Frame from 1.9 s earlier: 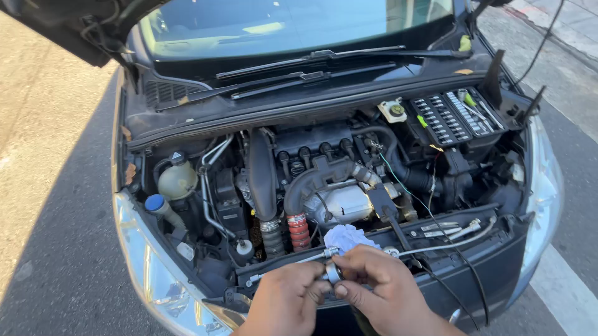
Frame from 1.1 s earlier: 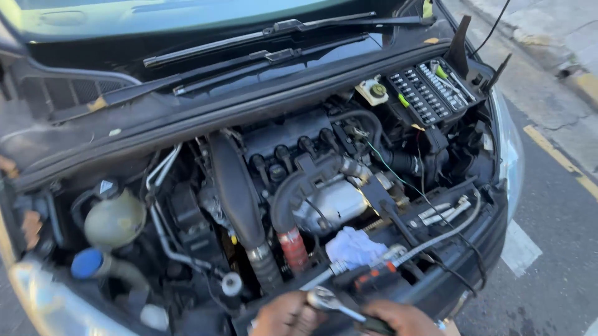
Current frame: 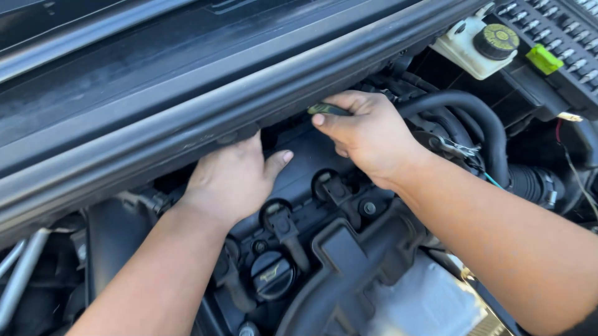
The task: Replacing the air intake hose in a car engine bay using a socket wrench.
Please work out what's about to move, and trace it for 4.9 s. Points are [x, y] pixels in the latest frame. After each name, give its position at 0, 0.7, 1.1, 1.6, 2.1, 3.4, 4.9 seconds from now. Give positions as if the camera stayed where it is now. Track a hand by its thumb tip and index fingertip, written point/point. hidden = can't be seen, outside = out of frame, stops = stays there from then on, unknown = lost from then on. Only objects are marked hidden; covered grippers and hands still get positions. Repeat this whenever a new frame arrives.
ratchet wrench with dark green handle: [320, 109] [311, 106] [303, 123] [323, 113] [325, 105] [419, 53] [411, 53]
left hand: [290, 156]/[254, 104] [291, 157]/[261, 114] [294, 157]/[264, 115] [291, 157]/[270, 109] [291, 157]/[262, 118] [385, 120]/[354, 48] [387, 123]/[354, 50]
right hand: [316, 118]/[305, 109] [297, 115]/[291, 111] [293, 145]/[295, 141] [315, 117]/[322, 111] [329, 108]/[321, 109] [415, 53]/[409, 50] [406, 53]/[398, 52]

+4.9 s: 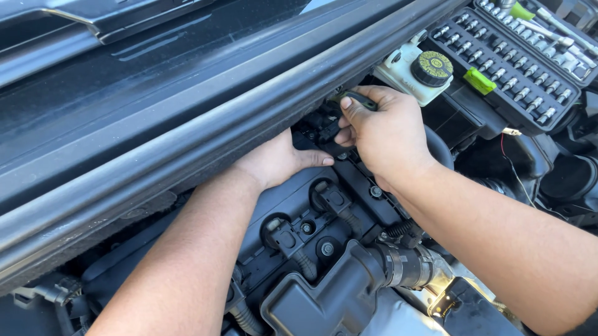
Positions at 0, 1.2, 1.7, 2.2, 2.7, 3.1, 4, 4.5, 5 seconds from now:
ratchet wrench with dark green handle: [348, 97] [343, 105] [330, 119] [317, 128] [334, 107] [302, 126] [307, 126] [348, 158] [560, 70]
left hand: [335, 165]/[295, 93] [324, 153]/[290, 101] [315, 146]/[292, 103] [313, 137]/[288, 97] [331, 156]/[293, 94] [304, 156]/[281, 113] [311, 156]/[273, 104] [309, 153]/[271, 102] [273, 139]/[271, 117]
right hand: [342, 98]/[336, 95] [344, 115]/[360, 119] [316, 142]/[340, 139] [299, 154]/[330, 141] [331, 124]/[356, 128] [303, 152]/[308, 155] [307, 152]/[325, 142] [373, 194]/[379, 183] [589, 91]/[581, 77]

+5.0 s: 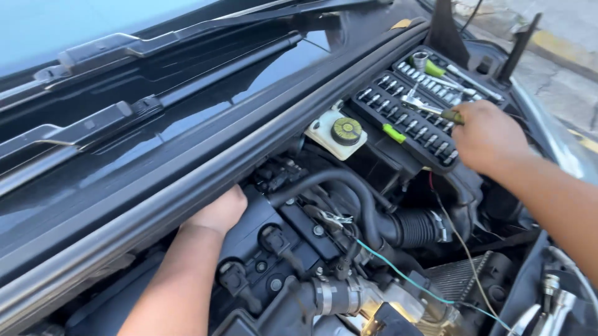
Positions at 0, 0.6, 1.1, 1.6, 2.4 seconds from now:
ratchet wrench with dark green handle: [439, 111] [419, 118] stops
left hand: [233, 176]/[232, 159] [210, 191]/[212, 165] [210, 190]/[212, 171] [211, 190]/[214, 176] [241, 203]/[220, 179]
right hand: [458, 125]/[454, 115] [263, 189]/[267, 167] [262, 164]/[264, 154] [238, 173]/[239, 157] [240, 174]/[236, 160]

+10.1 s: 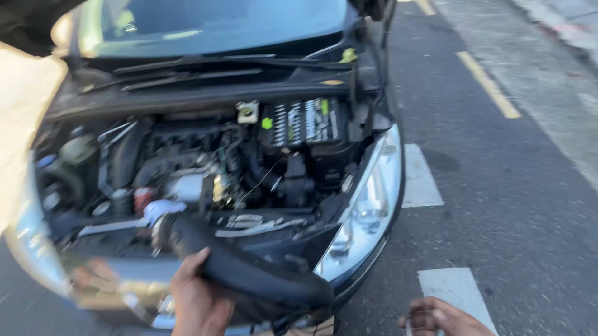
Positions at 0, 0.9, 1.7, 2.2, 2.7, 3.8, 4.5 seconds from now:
curved black air intake hose: [245, 273] [290, 168] [212, 244] [180, 270] [152, 292] [346, 135] [330, 143]
metal hose clamp: hidden [358, 156] [342, 201] [275, 203] [266, 209] [276, 191] [272, 185]
left hand: [206, 251]/[217, 242] [236, 158]/[238, 153] [172, 266]/[171, 262] unknown

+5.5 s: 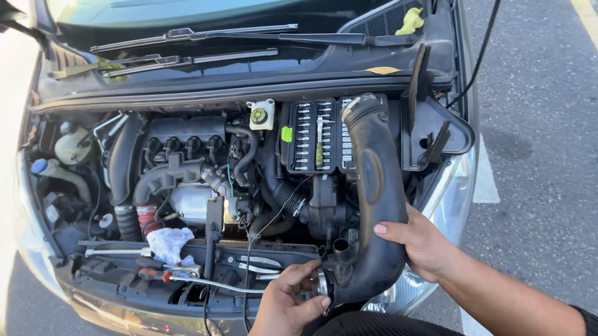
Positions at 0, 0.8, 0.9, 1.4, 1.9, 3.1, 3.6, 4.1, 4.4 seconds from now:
curved black air intake hose: [381, 210] [367, 212] [371, 208] [377, 217] [385, 220] [401, 202] [401, 198] [369, 217] [370, 227]
metal hose clamp: [321, 285] [323, 290] [322, 287] [306, 282] [309, 276] [293, 320] [290, 333] [279, 294] [279, 286]
left hand: [328, 300]/[320, 262] [325, 313]/[312, 265] [323, 315]/[308, 274] [311, 311]/[293, 300] [314, 301]/[297, 291] outside/[266, 272] outside/[261, 294] outside/[267, 308] [283, 297]/[266, 282]
right hand: [378, 225]/[366, 201] [364, 214]/[358, 199] [368, 207]/[361, 199] [381, 195]/[366, 198] [385, 207]/[372, 207] [420, 242]/[380, 202] [420, 265]/[378, 203] [383, 197]/[351, 195] [385, 191]/[356, 201]

